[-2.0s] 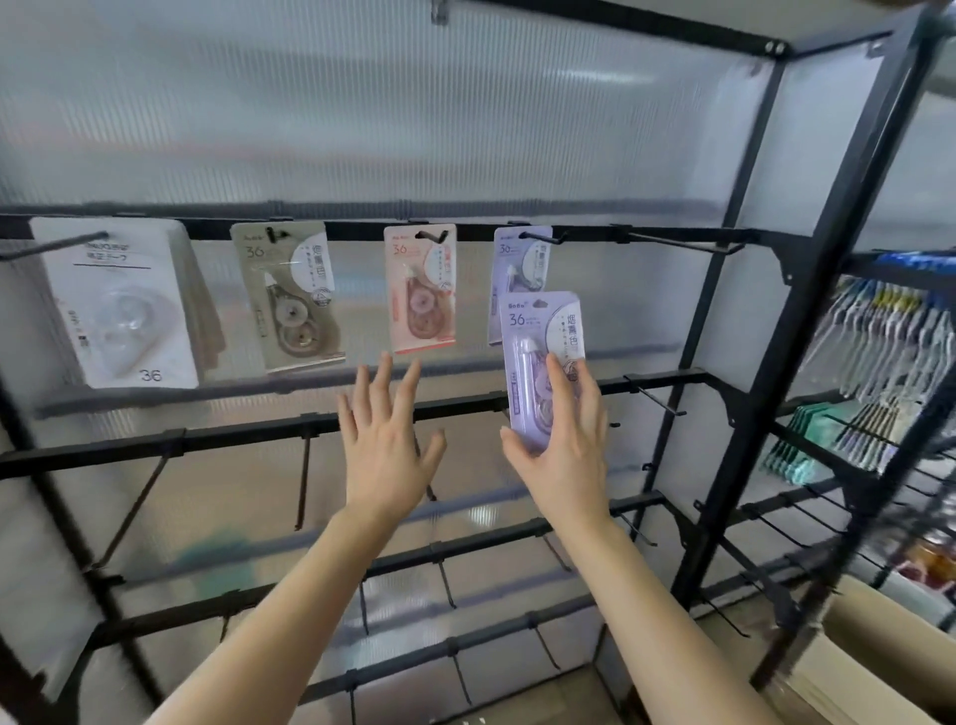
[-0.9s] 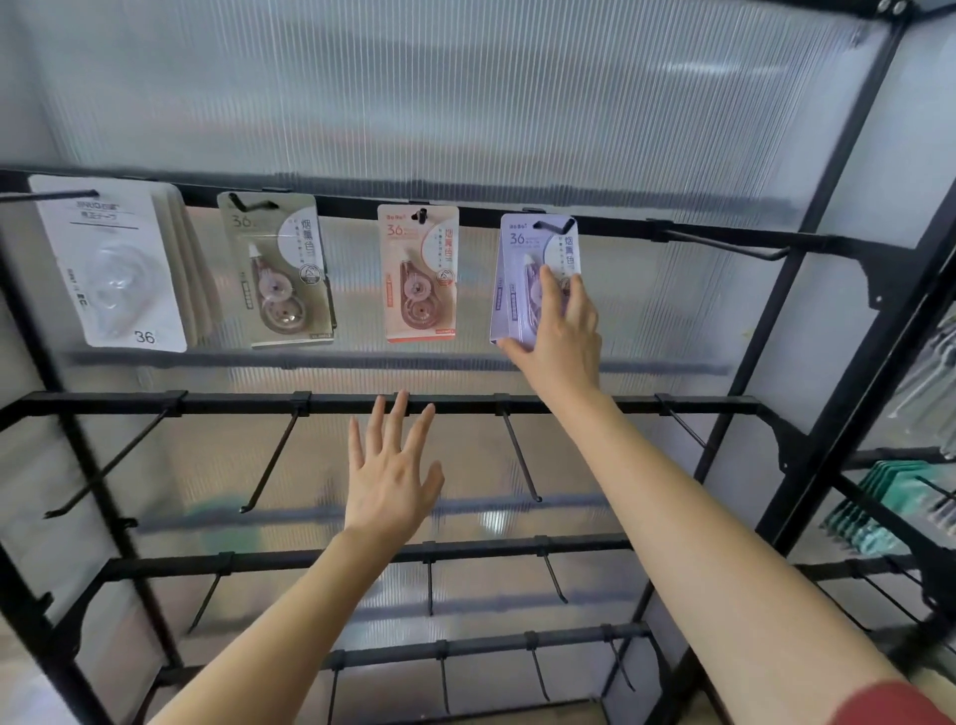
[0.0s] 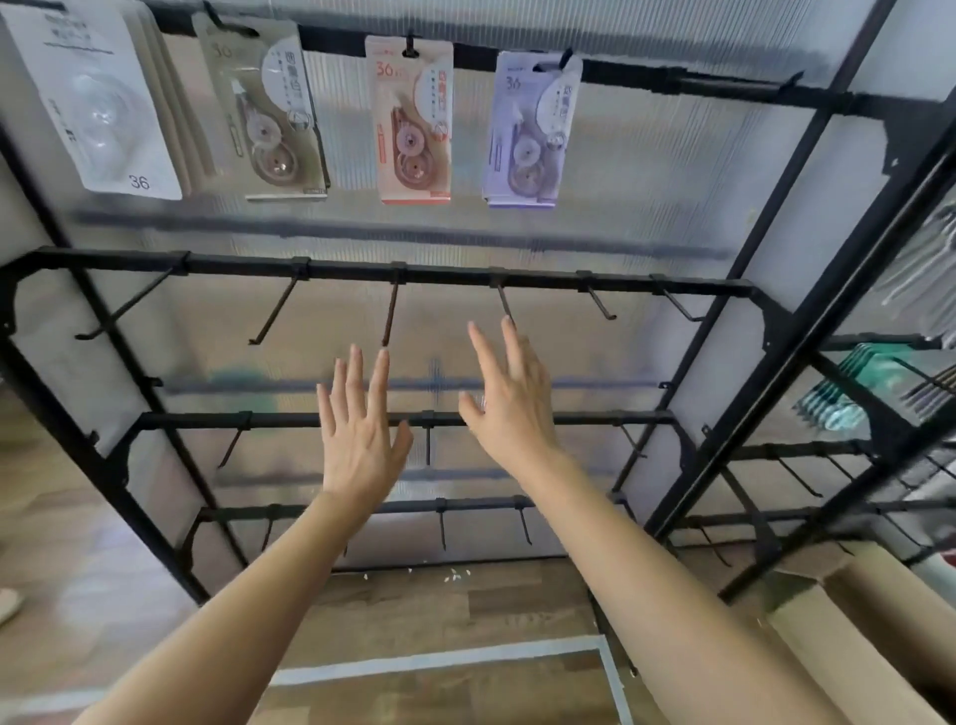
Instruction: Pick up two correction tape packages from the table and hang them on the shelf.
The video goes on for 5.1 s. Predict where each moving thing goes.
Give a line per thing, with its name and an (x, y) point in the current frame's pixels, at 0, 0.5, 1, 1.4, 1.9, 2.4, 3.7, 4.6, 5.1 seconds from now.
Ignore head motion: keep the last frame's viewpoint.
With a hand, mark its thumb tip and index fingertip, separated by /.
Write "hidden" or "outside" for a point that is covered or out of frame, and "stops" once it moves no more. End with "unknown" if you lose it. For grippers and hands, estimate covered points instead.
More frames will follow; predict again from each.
left hand: (406, 418)/(377, 349) outside/(295, 646) outside outside unknown
right hand: (460, 387)/(475, 319) (461, 686)/(478, 594) outside outside unknown

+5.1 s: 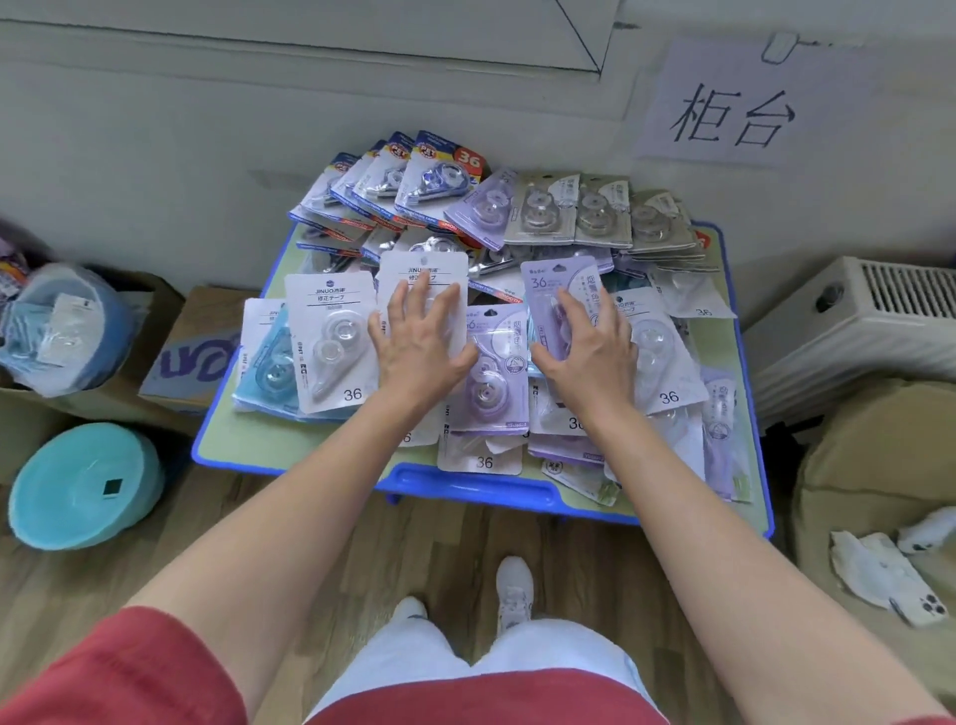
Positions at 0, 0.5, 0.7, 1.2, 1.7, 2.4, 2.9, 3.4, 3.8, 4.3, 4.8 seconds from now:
white correction tape package: (423, 318) (459, 428) (498, 534) outside outside hidden hidden hidden hidden hidden hidden
purple correction tape package: (569, 315) (592, 556) outside outside outside hidden hidden hidden hidden hidden hidden
left hand: (470, 341)/(451, 284) (490, 480)/(510, 413) (518, 599)/(559, 534) outside outside unknown
right hand: (536, 338)/(562, 287) (554, 532)/(616, 502) (573, 694)/(650, 683) outside outside unknown

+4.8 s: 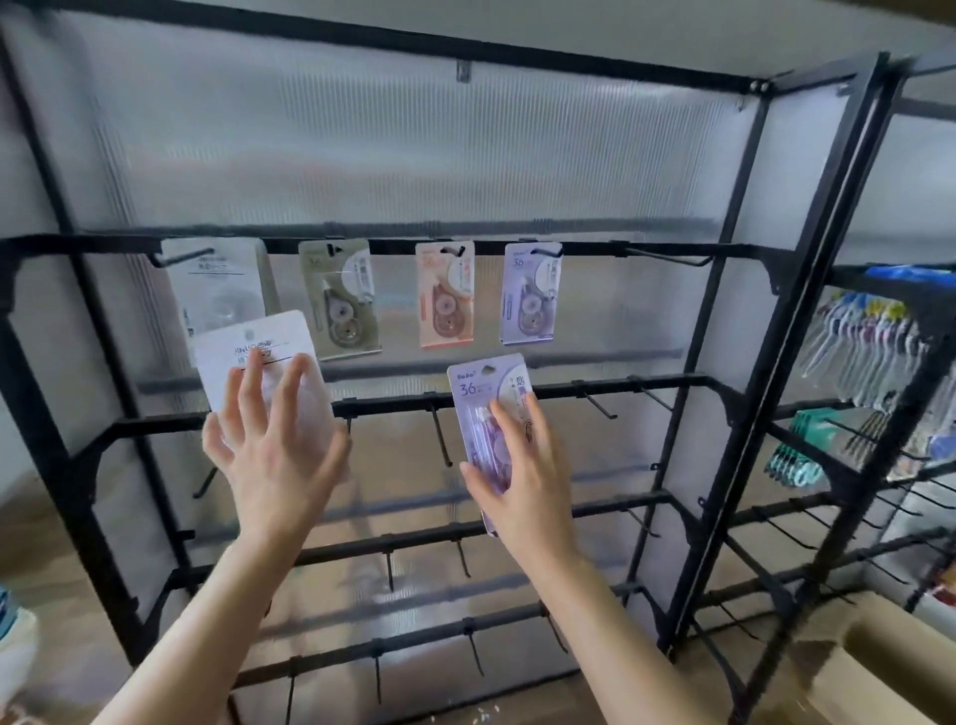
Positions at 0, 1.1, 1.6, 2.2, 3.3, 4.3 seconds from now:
white correction tape package: (270, 404) (212, 315) (217, 308) (217, 308) (217, 308) hidden
purple correction tape package: (500, 441) (453, 370) (497, 370) (573, 371) (545, 296) (539, 297)
left hand: (341, 430)/(301, 362) (279, 335)/(239, 269) (311, 343)/(275, 284) (486, 417)/(470, 358) (489, 411)/(468, 366) (512, 524)/(509, 473)
right hand: (463, 462)/(493, 406) (428, 393)/(454, 344) (473, 392)/(499, 345) (540, 390)/(572, 346) (520, 314)/(541, 272) (548, 476)/(569, 422)

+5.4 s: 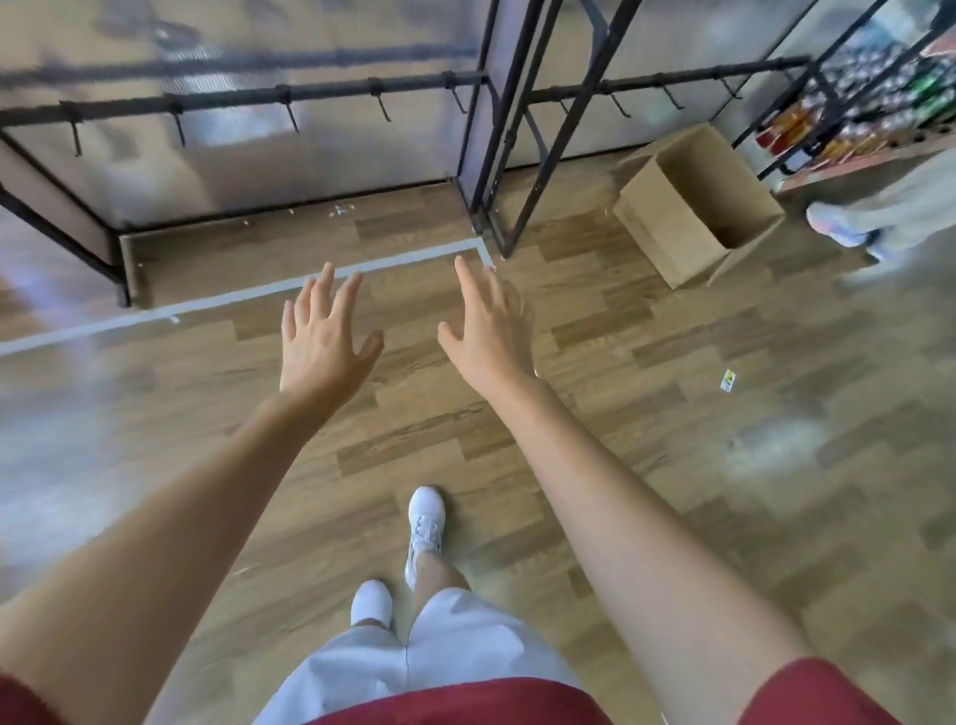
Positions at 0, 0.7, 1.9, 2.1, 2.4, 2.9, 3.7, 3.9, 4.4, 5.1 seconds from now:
left hand: (375, 329)/(351, 268) (394, 615)/(349, 563) outside outside unknown
right hand: (444, 318)/(463, 254) (453, 597)/(452, 523) outside outside unknown

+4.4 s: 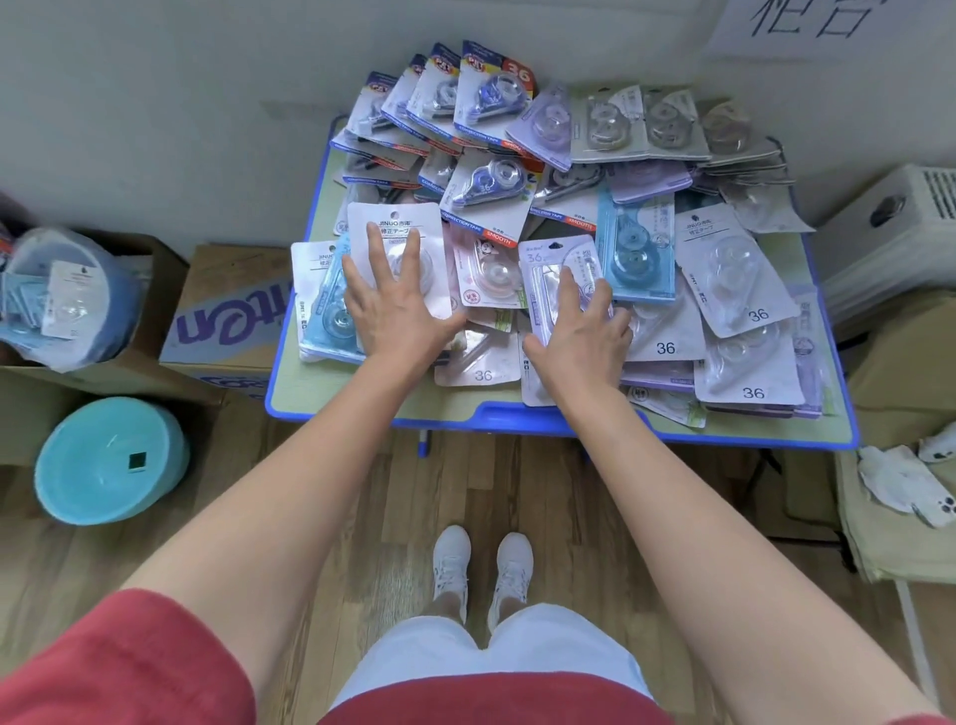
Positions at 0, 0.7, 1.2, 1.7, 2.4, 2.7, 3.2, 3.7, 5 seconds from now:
white correction tape package: (400, 269) (384, 371) (489, 698) outside outside outside hidden hidden hidden
purple correction tape package: (565, 296) (523, 465) outside outside hidden hidden hidden hidden hidden
left hand: (466, 310)/(409, 229) (436, 422)/(423, 325) (499, 709)/(543, 618) outside outside outside unknown
right hand: (530, 329)/(572, 267) (493, 459)/(563, 420) outside outside outside unknown

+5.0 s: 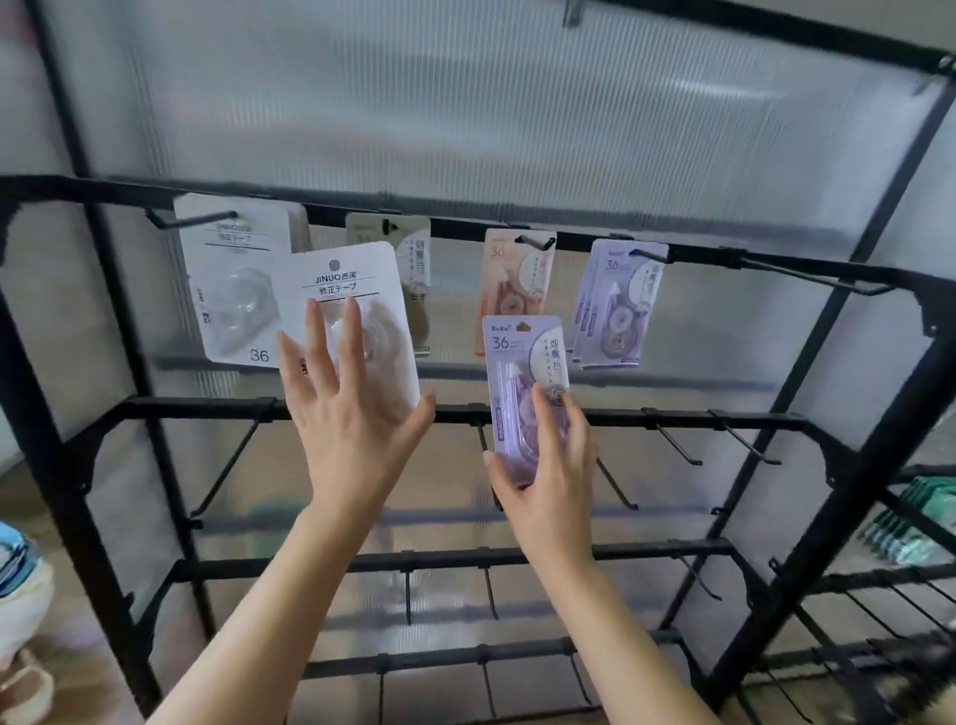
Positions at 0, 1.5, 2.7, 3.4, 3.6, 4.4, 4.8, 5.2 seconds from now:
white correction tape package: (350, 339) (200, 311) (247, 281) (250, 299) stops
purple correction tape package: (529, 398) (402, 360) (446, 369) (691, 395) (706, 363) (634, 307) stops
left hand: (425, 384)/(344, 300) (275, 379)/(174, 268) (318, 352)/(237, 249) (552, 441)/(533, 363) (570, 462)/(553, 388) (551, 455)/(532, 391) (541, 454)/(523, 395) (535, 612)/(520, 533)
right hand: (484, 453)/(535, 390) (372, 418)/(425, 353) (414, 423)/(469, 366) (626, 445)/(697, 393) (645, 416)/(708, 359) (588, 352)/(635, 299) (590, 401)/(626, 343) (617, 588)/(653, 518)

